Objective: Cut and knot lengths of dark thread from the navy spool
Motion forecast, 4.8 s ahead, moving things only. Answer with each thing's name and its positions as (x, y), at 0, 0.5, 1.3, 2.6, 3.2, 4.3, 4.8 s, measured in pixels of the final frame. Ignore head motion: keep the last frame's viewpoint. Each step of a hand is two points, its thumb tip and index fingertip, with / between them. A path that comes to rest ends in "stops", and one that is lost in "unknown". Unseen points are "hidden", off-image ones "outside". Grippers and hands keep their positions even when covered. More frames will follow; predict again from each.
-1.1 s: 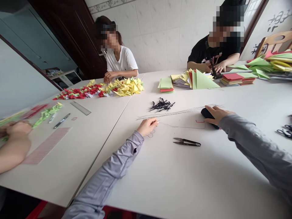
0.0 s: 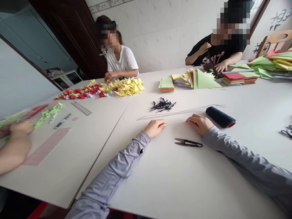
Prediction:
black thread snips: (189, 143) (187, 141) (180, 129) (186, 125) stops
right hand: (189, 121)/(186, 123) (185, 142)/(184, 136) (179, 130)/(177, 126) (187, 128)/(186, 122) (187, 128)/(186, 122) (189, 129)/(185, 122) (191, 129)/(184, 121)

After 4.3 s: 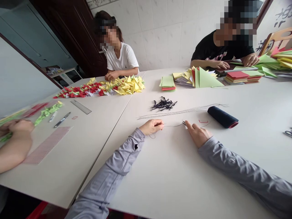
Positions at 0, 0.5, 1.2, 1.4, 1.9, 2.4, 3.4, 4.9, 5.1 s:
black thread snips: (186, 125) (186, 124) (186, 125) (186, 125) (187, 130) (179, 139) stops
length of dark thread: (164, 126) (164, 126) (163, 125) (164, 125) (164, 123) (169, 125) (159, 130) (162, 128) (163, 127)
left hand: (165, 127)/(161, 129) (166, 127)/(161, 129) (166, 126)/(161, 128) (166, 126)/(161, 128) (166, 123)/(163, 127) (173, 124)/(170, 127) (164, 113)/(165, 116) (165, 113)/(166, 117) (165, 114)/(167, 118)
right hand: (191, 130)/(186, 122) (193, 130)/(186, 122) (194, 130)/(185, 123) (193, 131)/(185, 123) (189, 130)/(186, 131) (178, 128)/(176, 130) (164, 123)/(164, 125) (165, 120)/(165, 121) (164, 119)/(166, 121)

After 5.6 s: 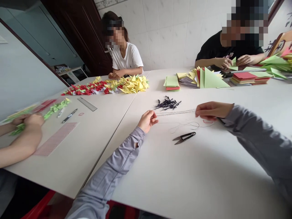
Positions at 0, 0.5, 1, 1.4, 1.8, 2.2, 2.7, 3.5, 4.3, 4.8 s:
navy thread spool: (235, 116) (235, 116) (235, 116) (235, 116) (235, 116) (235, 116) (235, 116) (235, 116) (235, 116) (222, 114)
length of dark thread: (176, 113) (189, 109) (182, 111) (183, 111) hidden hidden hidden hidden hidden hidden
length of dark thread: (187, 126) (187, 126) (187, 126) (187, 126) (189, 124) (187, 124) (190, 124) (191, 126) (195, 123) (193, 127)
left hand: (155, 109)/(154, 114) (148, 111)/(148, 114) (140, 112)/(140, 112) (140, 113)/(141, 112) (171, 113)/(171, 117) (180, 117)/(180, 121) (182, 118)/(180, 121) (182, 117)/(182, 122) (197, 116)/(194, 121) (186, 112)/(182, 119)
right hand: (197, 115)/(198, 117) (234, 100)/(236, 103) (221, 104)/(223, 105) (224, 103)/(225, 104) (206, 120)/(205, 120) (194, 126)/(194, 126) (204, 125)/(203, 126) (200, 111)/(201, 110) (198, 120)/(198, 119) (216, 119)/(210, 114)

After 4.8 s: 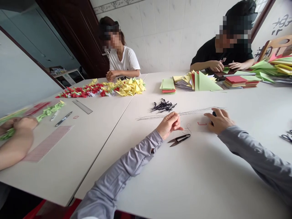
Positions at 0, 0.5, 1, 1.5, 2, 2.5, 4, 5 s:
navy thread spool: (215, 116) (234, 119) (211, 119) (219, 124) stops
length of dark thread: (187, 129) (174, 129) (181, 128) stops
left hand: (181, 114)/(177, 121) (129, 116)/(125, 122) (174, 118)/(171, 123) (180, 121)/(178, 126) (180, 122)/(179, 127) (178, 118)/(179, 124) (169, 107)/(177, 116) (180, 119)/(180, 125)
right hand: (210, 121)/(205, 115) (230, 122)/(228, 113) (205, 125)/(200, 118) (183, 115)/(180, 113) (177, 116)/(177, 118) (177, 115)/(178, 117) (177, 115)/(177, 116) (178, 115)/(178, 115)

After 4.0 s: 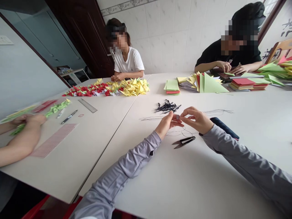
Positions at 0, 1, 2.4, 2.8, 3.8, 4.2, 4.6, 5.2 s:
left hand: (172, 109)/(180, 119) (184, 122)/(183, 127) (183, 124)/(183, 129) (183, 124)/(182, 129) (183, 123)/(182, 129) (182, 120)/(180, 126) stops

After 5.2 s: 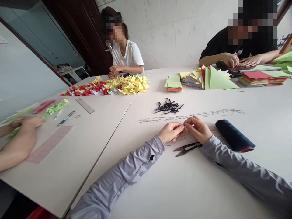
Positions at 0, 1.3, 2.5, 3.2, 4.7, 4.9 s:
length of dark thread: (183, 133) (184, 133) (155, 136) (190, 134) (182, 131) (183, 131)
left hand: (187, 125)/(185, 133) (182, 117)/(183, 123) (115, 127)/(112, 131) (190, 122)/(190, 129) (174, 131)/(171, 136) (173, 131)/(171, 136)
right hand: (185, 123)/(184, 126) (187, 121)/(182, 120) (200, 132)/(197, 135) (199, 133)/(196, 136) (197, 131)/(194, 133) (198, 131)/(195, 133)

